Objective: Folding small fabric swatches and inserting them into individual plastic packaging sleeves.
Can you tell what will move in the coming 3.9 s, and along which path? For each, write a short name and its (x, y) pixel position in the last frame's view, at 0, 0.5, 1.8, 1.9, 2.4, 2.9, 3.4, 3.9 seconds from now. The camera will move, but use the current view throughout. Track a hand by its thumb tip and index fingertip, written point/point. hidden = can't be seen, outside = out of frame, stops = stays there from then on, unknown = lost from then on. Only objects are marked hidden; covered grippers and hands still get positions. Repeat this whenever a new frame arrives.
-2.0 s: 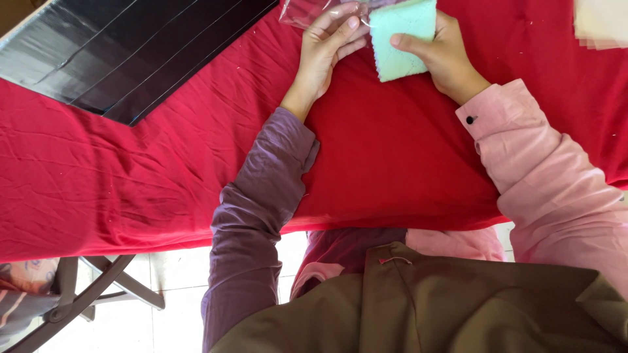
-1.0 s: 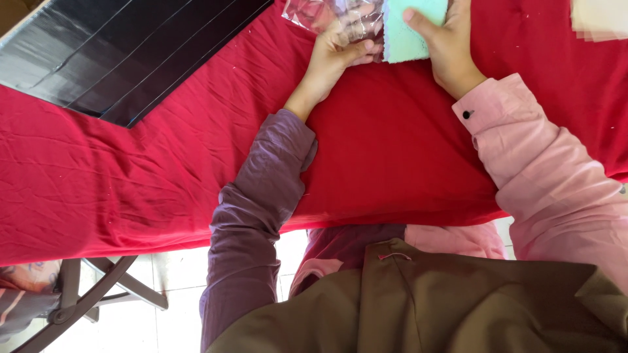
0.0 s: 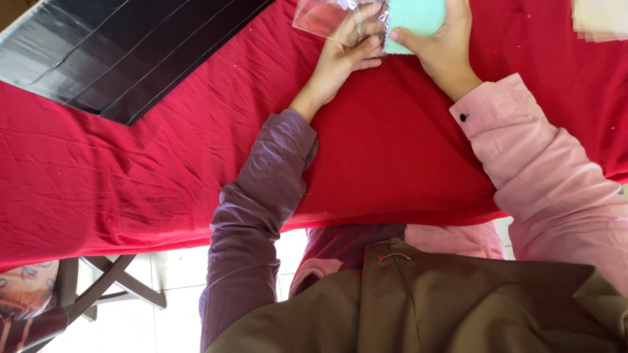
folded mint green fabric swatch: (414, 24) (417, 21) (411, 19) (413, 19) (413, 17) (413, 15) (408, 14) (413, 7)
clear plastic sleeve: (341, 22) (344, 23) (336, 10) stops
left hand: (378, 39)/(377, 6) (388, 46)/(381, 6) (375, 38)/(379, 10) (376, 40)/(385, 25) (383, 46)/(394, 31) (383, 39)/(393, 44) (377, 35)/(389, 29) (379, 37)/(387, 39)

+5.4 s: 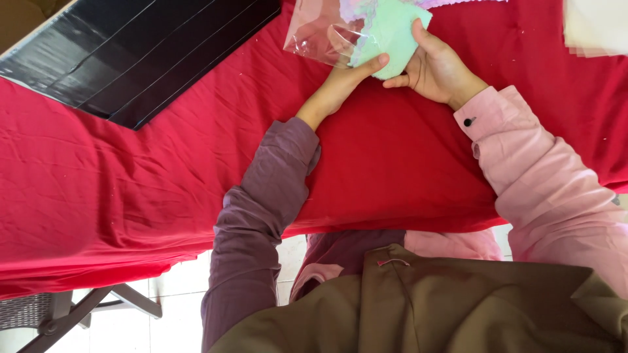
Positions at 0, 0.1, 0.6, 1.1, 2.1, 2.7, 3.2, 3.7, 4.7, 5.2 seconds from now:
folded mint green fabric swatch: (391, 37) (390, 37) (387, 36) (386, 36) (386, 35) (384, 36) (387, 31) (381, 32) (370, 34) (371, 28)
clear plastic sleeve: (334, 33) (334, 33) (332, 35) (334, 35) (337, 35) (337, 35) (341, 31) (344, 27) (355, 28) (362, 25)
left hand: (387, 56)/(387, 35) (387, 55)/(389, 38) (381, 48)/(386, 33) (387, 56)/(389, 38) (380, 48)/(386, 33) (386, 55)/(388, 33) (373, 42)/(384, 31) (375, 46)/(380, 30) (367, 43)/(370, 26) (362, 38)/(373, 25)
right hand: (415, 21)/(378, 24) (415, 22)/(378, 25) (402, 35)/(388, 31) (400, 35)/(389, 37) (409, 22)/(386, 26) (407, 24)/(385, 27) (414, 24)/(388, 22) (405, 30)/(388, 25) (393, 49)/(374, 32) (396, 41)/(379, 20)

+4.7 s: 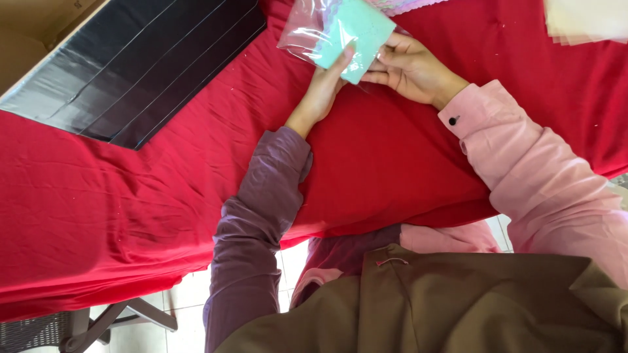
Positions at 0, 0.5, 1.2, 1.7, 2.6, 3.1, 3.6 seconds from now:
folded mint green fabric swatch: (353, 40) (354, 34) (353, 36) (349, 32) (373, 30) (367, 50) (363, 28)
clear plastic sleeve: (338, 35) (345, 32) (357, 35) (353, 32) (375, 26) (369, 36) (364, 25)
left hand: (351, 48)/(354, 31) (346, 44)/(356, 31) (300, 29)/(321, 12) (330, 37)/(323, 17) (365, 55)/(334, 3) (351, 42)/(347, 42) (358, 47)/(332, 4)
right hand: (376, 53)/(357, 38) (377, 45)/(360, 26) (381, 38)/(364, 23) (385, 33)/(380, 6) (385, 28)/(385, 30) (378, 37)/(377, 30) (385, 28)/(383, 29)

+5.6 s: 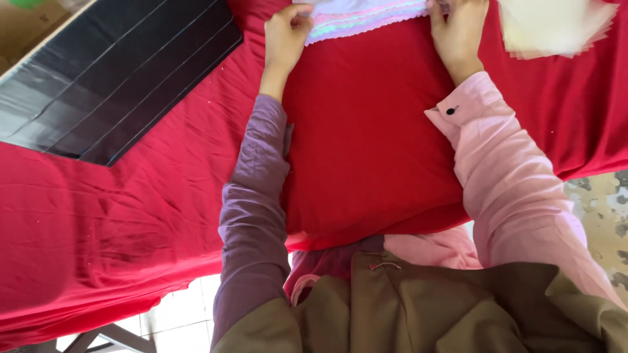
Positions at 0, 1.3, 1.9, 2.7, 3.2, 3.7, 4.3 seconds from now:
two-sided lavender and mint fabric swatch: (361, 5) (344, 13) (320, 74) (324, 84) (326, 85) stops
right hand: outside/(439, 8) (415, 5)/(411, 15) (382, 96)/(375, 94) (328, 79)/(324, 53) (338, 71)/(341, 41) (331, 92)/(317, 72) (351, 57)/(364, 41)

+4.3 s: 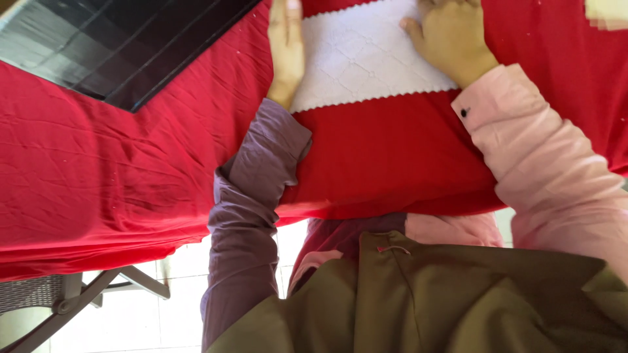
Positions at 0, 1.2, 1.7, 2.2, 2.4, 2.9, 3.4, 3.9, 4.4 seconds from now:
two-sided lavender and mint fabric swatch: (371, 53) (368, 48) (370, 46) (375, 49) (371, 51) (368, 44) (385, 36) (385, 56) (386, 51)
left hand: (292, 3)/outside (270, 5)/outside (293, 5)/outside (301, 5)/outside (308, 22)/(316, 8) (282, 7)/(279, 14) (283, 28)/(297, 24) (310, 28)/(296, 24) (302, 20)/outside
right hand: (400, 21)/(417, 3) (303, 87)/(295, 57) (415, 19)/outside (337, 72)/(333, 40) (392, 38)/(392, 4) outside (482, 5)/(486, 26) (450, 3)/(464, 3) outside

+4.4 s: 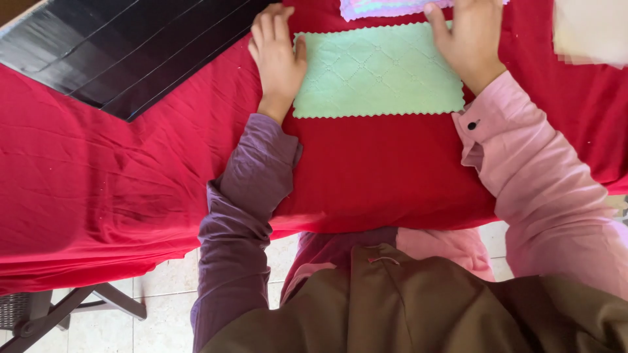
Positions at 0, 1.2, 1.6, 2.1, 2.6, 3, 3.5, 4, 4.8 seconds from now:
left hand: (299, 39)/(293, 13) (354, 67)/(331, 35) (349, 66)/(344, 41) (378, 84)/(390, 58) (443, 119)/(454, 96) (456, 102)/(454, 57) (438, 89)/(435, 50) (341, 47)/(340, 19) (312, 51)/(288, 21)
right hand: outside/(444, 2) (369, 51)/(372, 35) (370, 53)/(372, 36) (407, 28)/(405, 20) (435, 17)/(434, 22) (432, 21)/(434, 15) (430, 21)/(434, 16) (424, 32)/(429, 21) (376, 48)/(377, 11)

